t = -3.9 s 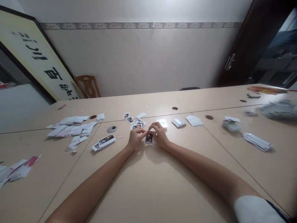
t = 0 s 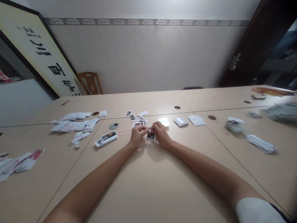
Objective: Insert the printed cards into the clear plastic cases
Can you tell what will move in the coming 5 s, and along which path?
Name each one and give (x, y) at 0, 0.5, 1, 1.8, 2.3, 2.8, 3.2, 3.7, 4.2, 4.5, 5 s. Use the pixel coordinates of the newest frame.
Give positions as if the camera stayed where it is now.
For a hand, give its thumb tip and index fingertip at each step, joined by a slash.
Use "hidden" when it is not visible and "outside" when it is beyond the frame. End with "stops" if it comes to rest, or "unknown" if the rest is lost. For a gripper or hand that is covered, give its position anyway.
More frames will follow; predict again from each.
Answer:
dark printed picture card: (151, 134) (151, 134) (150, 134) (151, 131) (151, 130) (151, 130) (151, 130) (153, 134) (153, 133) (155, 129) (152, 126)
white backing paper with black outline: (154, 138) (154, 138) (154, 137) (154, 133) (154, 132) (154, 132) (154, 132) (157, 137) (157, 136) (157, 133) (154, 130)
right hand: (154, 129)/(151, 132) (154, 130)/(152, 132) (155, 130)/(152, 132) (154, 127)/(154, 130) (156, 127)/(154, 129) (156, 127)/(154, 128) (153, 127)/(155, 123) (151, 129)/(153, 129) (153, 129)/(154, 125) (156, 125)/(159, 123) (151, 129)/(154, 129)

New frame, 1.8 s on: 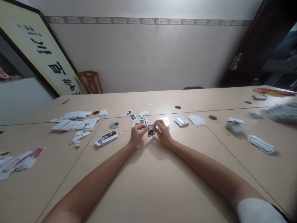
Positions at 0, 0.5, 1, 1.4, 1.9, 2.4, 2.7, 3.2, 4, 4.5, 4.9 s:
left hand: (149, 126)/(148, 129) (149, 126)/(148, 128) (148, 125)/(148, 127) (148, 125)/(148, 127) (152, 128)/(150, 127) (151, 129)/(150, 128) (153, 130)/(149, 126) (152, 129)/(146, 124) (152, 130)/(148, 123) (151, 127)/(150, 126) (150, 125)/(147, 127)
right hand: (155, 127)/(154, 129) (157, 127)/(155, 128) (157, 126)/(155, 127) (154, 127)/(156, 123) (152, 129)/(154, 128) (153, 128)/(155, 124) (156, 125)/(160, 123) (151, 129)/(154, 129) (157, 125)/(156, 127) (156, 127)/(154, 129) (154, 129)/(150, 131)

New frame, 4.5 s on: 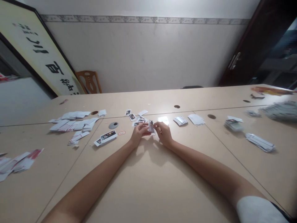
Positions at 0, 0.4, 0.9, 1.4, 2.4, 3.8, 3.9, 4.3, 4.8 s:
right hand: (155, 126)/(153, 128) (153, 128)/(149, 131) (152, 130)/(149, 130) (153, 130)/(149, 131) (155, 127)/(154, 129) (155, 127)/(156, 129) (155, 127)/(156, 129) (157, 125)/(158, 126) (158, 119)/(160, 122)

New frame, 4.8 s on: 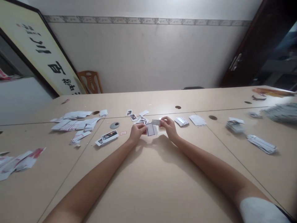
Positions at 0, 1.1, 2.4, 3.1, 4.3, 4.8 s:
dark printed picture card: (156, 123) (153, 119) (152, 129) (144, 125) (149, 124) (154, 127)
white backing paper with black outline: (152, 129) (151, 121) (160, 122) (150, 135) (196, 120) (201, 118)
left hand: (148, 124)/(148, 126) (154, 122)/(153, 125) (154, 125)/(150, 132) (149, 125)/(139, 132) (153, 127)/(147, 129) (158, 133)/(154, 132)
right hand: (160, 120)/(161, 122) (154, 129)/(151, 128) (168, 113)/(168, 121) (152, 127)/(152, 126) (198, 118)/(198, 119) (163, 125)/(159, 119)

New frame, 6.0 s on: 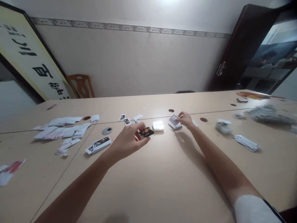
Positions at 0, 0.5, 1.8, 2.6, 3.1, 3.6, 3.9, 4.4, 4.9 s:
dark printed picture card: (146, 133) (145, 132) (145, 124) (148, 126) (144, 125) (154, 103) (162, 101) (176, 95) (175, 93)
clear plastic case: (158, 125) (158, 125) (158, 125) (158, 125) (158, 125) (158, 125) (158, 125) (159, 124) (156, 117)
left hand: (150, 137)/(144, 137) (149, 136)/(143, 136) (140, 124)/(143, 126) (144, 124)/(146, 118) (142, 123)/(142, 112) (153, 106)/(138, 78) (156, 93)/(146, 82) (162, 128)/(161, 118) (159, 123)/(157, 112)
right hand: (175, 120)/(179, 117) (177, 124)/(179, 123) (152, 127)/(151, 122) (152, 122)/(153, 126) (144, 123)/(145, 122) (153, 98)/(156, 100) (162, 96)/(163, 100) (176, 91)/(177, 94) (175, 89)/(175, 93)

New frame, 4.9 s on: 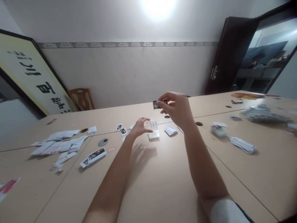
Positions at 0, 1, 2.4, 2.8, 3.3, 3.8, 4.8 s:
dark printed picture card: (159, 105) hidden (159, 103) (157, 100) (154, 99) (153, 100) (147, 104)
clear plastic case: (151, 125) (159, 122) (154, 120) (151, 117) (143, 112) (143, 113) (149, 120)
left hand: (153, 132)/(151, 121) (157, 126)/(159, 127) (152, 120)/(148, 130) (147, 116)/(148, 125) (129, 107)/(134, 108) (129, 108)/(134, 109) (141, 116)/(141, 117)

